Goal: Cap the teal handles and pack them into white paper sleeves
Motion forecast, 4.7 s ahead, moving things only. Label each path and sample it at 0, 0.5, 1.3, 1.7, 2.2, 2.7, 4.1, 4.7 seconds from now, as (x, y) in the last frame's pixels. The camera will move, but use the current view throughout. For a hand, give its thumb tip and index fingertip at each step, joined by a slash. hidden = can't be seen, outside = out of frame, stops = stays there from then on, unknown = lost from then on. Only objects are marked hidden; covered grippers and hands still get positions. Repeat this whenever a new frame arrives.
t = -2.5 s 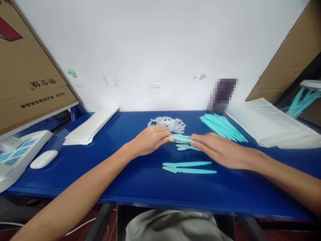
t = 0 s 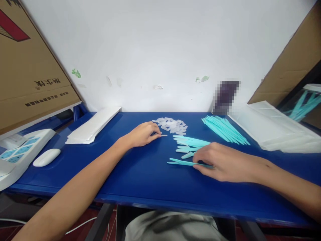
pair of teal handles: (191, 164) (191, 177) (190, 180) (202, 176) (203, 144) (200, 140) (193, 139) (192, 139)
pair of translucent caps: (162, 135) (158, 134) (157, 132) (159, 134) (160, 137) (163, 137) (169, 138) (175, 136)
left hand: (161, 136)/(161, 137) (155, 127)/(156, 128) (153, 131)/(155, 133) (156, 131)/(159, 134) (156, 137)/(164, 135) (161, 137)/(162, 132) (166, 139)/(167, 140) (175, 137)/(177, 136)
right hand: (196, 167)/(203, 174) (197, 180)/(205, 182) (196, 182)/(200, 182) (204, 180)/(214, 179) (201, 148)/(216, 148) (196, 142)/(198, 144) (195, 142)/(189, 140) (195, 142)/(190, 141)

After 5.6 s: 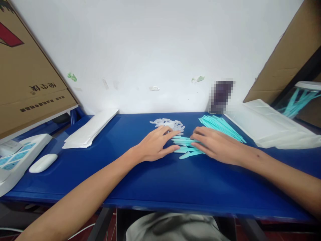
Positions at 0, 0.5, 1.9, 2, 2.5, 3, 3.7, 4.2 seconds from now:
bundle of capped teal handles: (190, 146) (192, 147) (186, 137) (187, 137) (197, 132) (195, 127) (183, 127) hidden
white paper sleeve: (91, 129) (91, 129) (91, 129) (91, 129) (95, 125) (95, 97) (139, 128) (148, 128)
left hand: (179, 148)/(182, 133) (189, 167)/(184, 137) (214, 110)/(212, 123) (219, 114)/(211, 129) (115, 121)/(101, 112) (89, 87)/(101, 92) (141, 128)/(147, 122) (145, 133)/(153, 119)
right hand: (192, 144)/(192, 144) (199, 158)/(190, 139) (168, 138)/(180, 144) (168, 141)/(179, 145) (180, 138)/(194, 146) (180, 135)/(194, 139) (187, 130)/(183, 127) (147, 75)/(160, 85)

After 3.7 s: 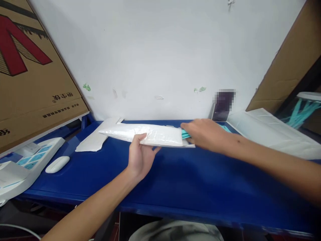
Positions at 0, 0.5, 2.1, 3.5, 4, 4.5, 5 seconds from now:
white paper sleeve: (146, 135) (155, 136) hidden (268, 127) stops
bunch of uncapped teal handles: hidden hidden hidden (220, 135) (195, 147) (184, 163) (188, 166)
left hand: (147, 134)/(153, 129) (151, 139)/(159, 127) (134, 122)/(135, 125) (141, 127)/(141, 130) (143, 127)/(143, 130) (162, 141)/(158, 147) (174, 157)/(175, 152)
right hand: (190, 137)/(186, 134) (154, 87)/(165, 96) unknown

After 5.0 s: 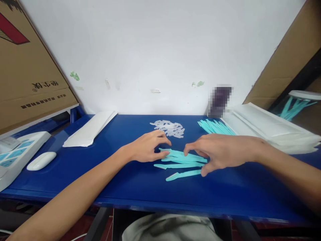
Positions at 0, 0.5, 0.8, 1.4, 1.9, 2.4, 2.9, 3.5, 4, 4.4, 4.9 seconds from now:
left hand: (170, 153)/(171, 147) (166, 162)/(170, 147) (164, 146)/(167, 145) (161, 142)/(154, 147) (164, 158)/(148, 155) (167, 155)/(150, 152) (169, 149)/(165, 147) (170, 150)/(167, 143) (172, 152)/(169, 142) stops
right hand: (200, 176)/(189, 159) (190, 174)/(189, 167) (187, 173)/(176, 167) (181, 173)/(175, 170) (183, 166)/(179, 164) (185, 162)/(179, 160) (187, 156)/(181, 154) (183, 159)/(177, 157) (183, 161)/(177, 158) (184, 180)/(175, 172) (184, 182)/(177, 178)

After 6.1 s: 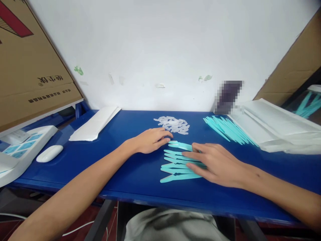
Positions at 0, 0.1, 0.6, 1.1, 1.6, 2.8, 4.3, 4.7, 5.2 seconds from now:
teal handle: hidden (187, 145) (185, 147) (189, 146) (189, 145) (187, 145) (188, 140) (191, 127) (196, 128)
teal handle: hidden hidden hidden hidden hidden (188, 142) (188, 139) (191, 126) (196, 127)
left hand: (172, 140)/(174, 139) (172, 140)/(174, 140) (173, 142)/(177, 142) (172, 142)/(178, 144) (172, 141)/(175, 140) (171, 142)/(174, 138) (172, 139)/(171, 139) (168, 128)/(169, 127) (170, 138)/(174, 134)
right hand: (188, 163)/(184, 156) (189, 159)/(184, 152) (192, 155)/(187, 151) (202, 140)/(198, 136) (218, 128)/(221, 133) (193, 145)/(189, 145) (191, 142)/(193, 143) (195, 131)/(191, 133) (196, 131)/(191, 128)

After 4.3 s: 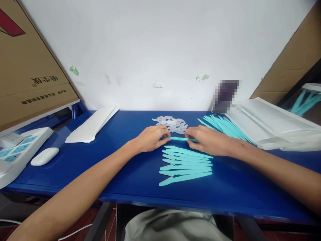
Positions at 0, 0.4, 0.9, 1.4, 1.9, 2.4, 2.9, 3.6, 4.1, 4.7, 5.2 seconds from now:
teal handle: (186, 140) (189, 127) (194, 127) (192, 124) (190, 134) (190, 139) (187, 139) (184, 141) (182, 141) (184, 137) (185, 144)
teal handle: (186, 139) (189, 125) (194, 126) (192, 122) (190, 133) (190, 138) (187, 138) (184, 140) (182, 140) (184, 135) (186, 140)
pair of translucent caps: hidden hidden hidden (167, 138) (169, 140) (171, 140) (171, 140) (172, 141) (173, 141) (173, 135) (170, 138)
left hand: (170, 139)/(169, 139) (166, 128)/(167, 127) (169, 138)/(172, 134) (161, 138)/(166, 140) (166, 140)/(169, 140) (168, 141)/(169, 142) (168, 141)/(170, 142) (169, 141)/(170, 142) (171, 140)/(172, 142) (174, 136)/(168, 141) (169, 140)/(166, 138)
right hand: (189, 141)/(191, 143) (193, 130)/(189, 132) (194, 130)/(189, 128) (196, 126)/(192, 131) (193, 134)/(189, 136) (191, 141)/(187, 139) (191, 140)/(187, 138) (190, 141)/(183, 138) (187, 142)/(181, 139) (185, 139)/(179, 138) (187, 145)/(187, 144)

